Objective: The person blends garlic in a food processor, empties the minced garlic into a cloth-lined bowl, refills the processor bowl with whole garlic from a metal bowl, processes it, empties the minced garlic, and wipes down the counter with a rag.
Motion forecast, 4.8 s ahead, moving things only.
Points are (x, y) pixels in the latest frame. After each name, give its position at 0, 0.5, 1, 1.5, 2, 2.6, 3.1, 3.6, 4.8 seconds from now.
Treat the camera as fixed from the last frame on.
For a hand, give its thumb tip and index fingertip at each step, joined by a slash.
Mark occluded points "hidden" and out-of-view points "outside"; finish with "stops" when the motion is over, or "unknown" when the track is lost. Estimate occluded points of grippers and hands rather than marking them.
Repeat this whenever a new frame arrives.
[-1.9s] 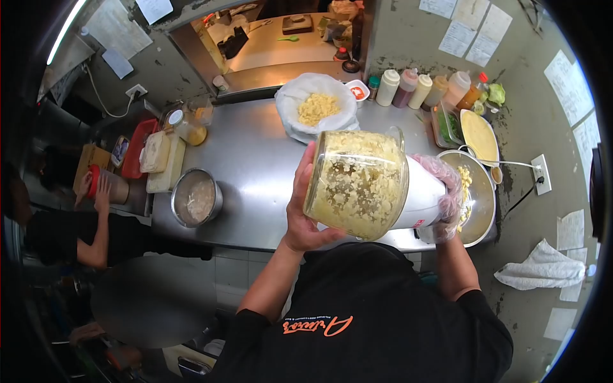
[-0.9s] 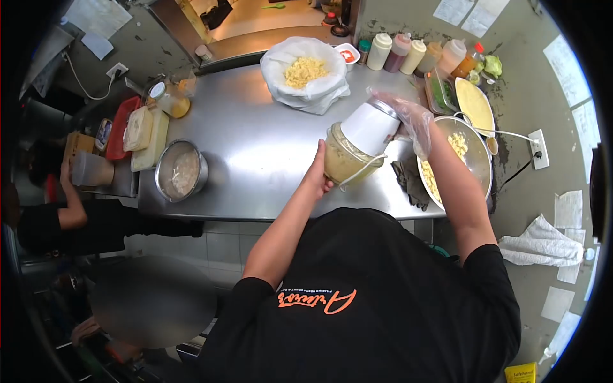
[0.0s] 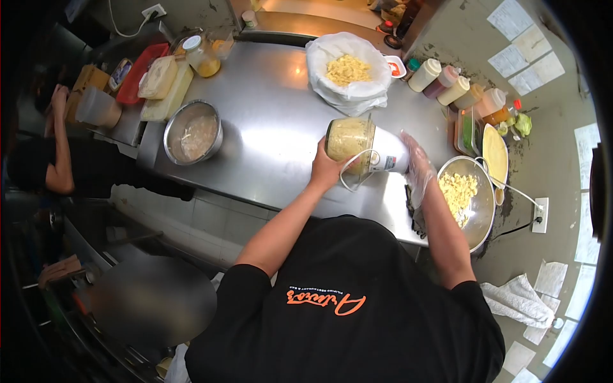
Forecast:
white food processor motor unit: (389, 153) (392, 175) (404, 173) (404, 175) (393, 152) (384, 124) (386, 126) (385, 126) (385, 118)
glass food processor bowl: (350, 144) (360, 150) (371, 144) (370, 145) (353, 158) (366, 156) (367, 156) (366, 157) (378, 139)
clear round processor lid: (370, 148) (377, 163) (375, 161) (372, 159) (370, 157) (373, 142) (375, 143) (374, 144) (381, 129)
left hand: (357, 158)/(332, 136) (368, 171)/(341, 126) (377, 172)/(348, 120) (378, 173)/(348, 122) (354, 145)/(358, 137) (354, 136)/(357, 147) (354, 132)/(363, 144) (352, 132)/(364, 144) (327, 140)/(316, 119)
right hand: (403, 133)/(395, 137) (409, 157)/(396, 159) (420, 156)/(409, 156) (420, 157)/(408, 157) (407, 144)/(408, 134) (381, 99)/(380, 97) (382, 101)/(383, 99) (381, 101)/(383, 99) (415, 101)/(417, 95)

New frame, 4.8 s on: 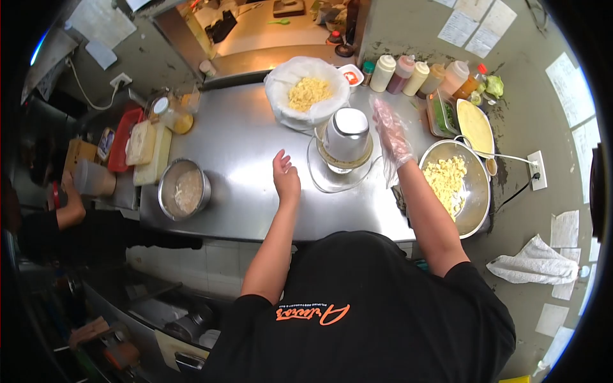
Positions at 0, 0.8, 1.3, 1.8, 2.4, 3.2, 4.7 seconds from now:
white food processor motor unit: (348, 132) (365, 122) (407, 123) (411, 130) (411, 138) stops
clear round processor lid: (344, 153) (344, 153) (344, 153) (344, 153) (336, 146) (306, 105) (220, 107)
left hand: (301, 168)/(287, 151) (378, 147)/(355, 104) (412, 138)/(387, 112) (401, 151)/(392, 124) (333, 143)/(319, 131) (270, 118)/(283, 101) (202, 118)/(217, 103)
right hand: (370, 108)/(373, 100) (374, 125)/(377, 110) (416, 108)/(404, 109) (412, 105)/(412, 100) (361, 140)/(370, 129) (335, 137)/(335, 130) (283, 129)/(281, 129)

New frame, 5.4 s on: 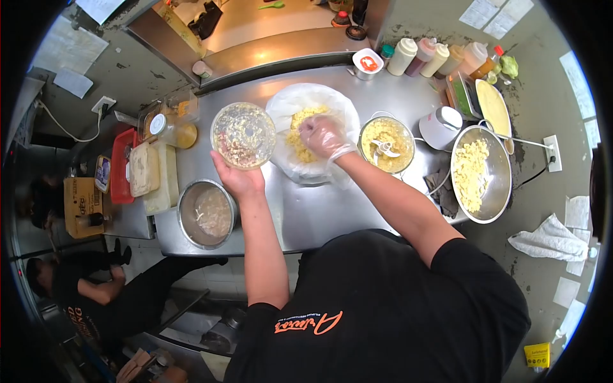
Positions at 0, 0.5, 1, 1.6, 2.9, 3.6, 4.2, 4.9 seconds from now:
clear round processor lid: (242, 135) (244, 139) (241, 145) (276, 128) (299, 107) (290, 126) (284, 112) (267, 157)
left hand: (210, 154)/(223, 131) (215, 154)/(228, 131) (216, 157)/(228, 134) (239, 140)/(254, 119) (282, 97)/(289, 91) (264, 111)/(275, 106) (266, 105)/(263, 96) (233, 166)/(241, 151)
right hand: (303, 131)/(303, 134) (299, 144)/(303, 140) (295, 141)/(297, 138) (520, 165)/(520, 164) (299, 116)/(294, 113) (298, 134)/(294, 109) (322, 111)/(307, 128) (305, 112)/(308, 110)

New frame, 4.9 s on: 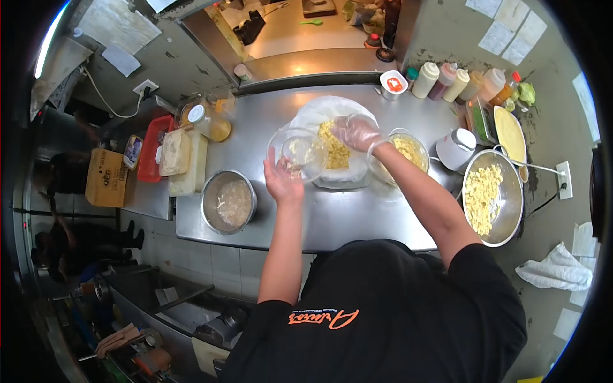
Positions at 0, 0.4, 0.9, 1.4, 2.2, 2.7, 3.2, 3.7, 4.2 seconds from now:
glass food processor bowl: (402, 156) (402, 156) (402, 156) (407, 167) (406, 162) (414, 174) (351, 120) (334, 121) (337, 120)
clear round processor lid: (297, 155) (319, 213) (329, 210) stops
food processor blade: (399, 162) (398, 163) (398, 163) (398, 164) hidden hidden (502, 202) stops
left hand: (266, 159)/(274, 148) (293, 202)/(304, 199) (360, 188)/(357, 181) (395, 183)/(395, 179) (401, 174)/(372, 166) (394, 184)/(380, 159) (334, 138)/(323, 105) (317, 129)/(311, 112) (319, 131)/(319, 127)
right hand: (334, 119)/(337, 119) (404, 156)/(408, 152) (397, 164)/(400, 163) (397, 167)/(401, 165) (498, 191)/(500, 187) (419, 155)/(421, 140) (332, 122)/(333, 120) (322, 119)/(325, 119) (332, 112)/(335, 113)

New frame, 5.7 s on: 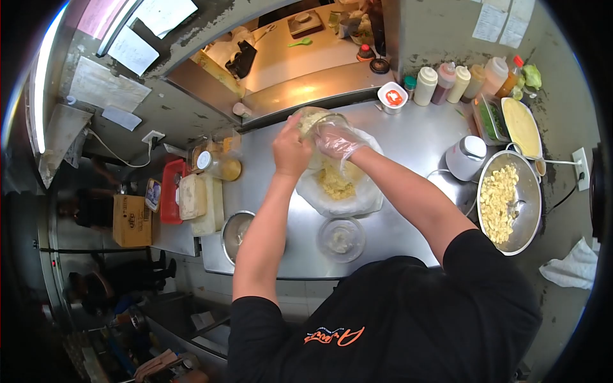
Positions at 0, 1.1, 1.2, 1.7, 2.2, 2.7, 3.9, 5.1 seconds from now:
glass food processor bowl: (321, 134) (322, 131) (318, 132) (325, 135) (320, 139) (328, 137) (301, 143) (415, 183)
left hand: (301, 137)/(298, 141) (293, 140)/(290, 146) (291, 141)/(288, 148) (299, 143)/(294, 150) (294, 146)/(291, 139) (302, 142)/(300, 132) (283, 147)/(282, 149) (406, 200)/(402, 200)
right hand: (317, 143)/(320, 143) (314, 144)/(312, 140) (317, 149)/(315, 144) (310, 142)/(309, 139) (307, 149)/(301, 148) (313, 157)/(312, 154) (326, 175)/(326, 172) (522, 217)/(521, 212)

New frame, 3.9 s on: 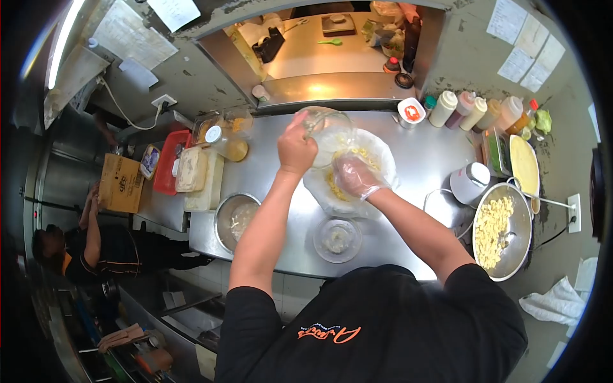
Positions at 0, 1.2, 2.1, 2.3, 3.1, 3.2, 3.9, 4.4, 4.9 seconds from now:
glass food processor bowl: (324, 136) (419, 197) (419, 203) stops
food processor blade: (508, 237) (513, 241) (408, 215) (427, 195) (419, 199) stops
left hand: (305, 136)/(303, 138) (409, 211)/(405, 211) (402, 217)/(401, 215) (438, 199)/(430, 193) (422, 199)/(416, 192) (423, 200)/(417, 194) (421, 202)/(416, 196) (421, 204)/(416, 197) (423, 199)/(413, 197)
right hand: (338, 172)/(338, 169) (513, 246)/(513, 241) (519, 225)/(519, 219) (468, 204)/(466, 193) (509, 239)/(512, 231) (509, 244)/(512, 237) stops

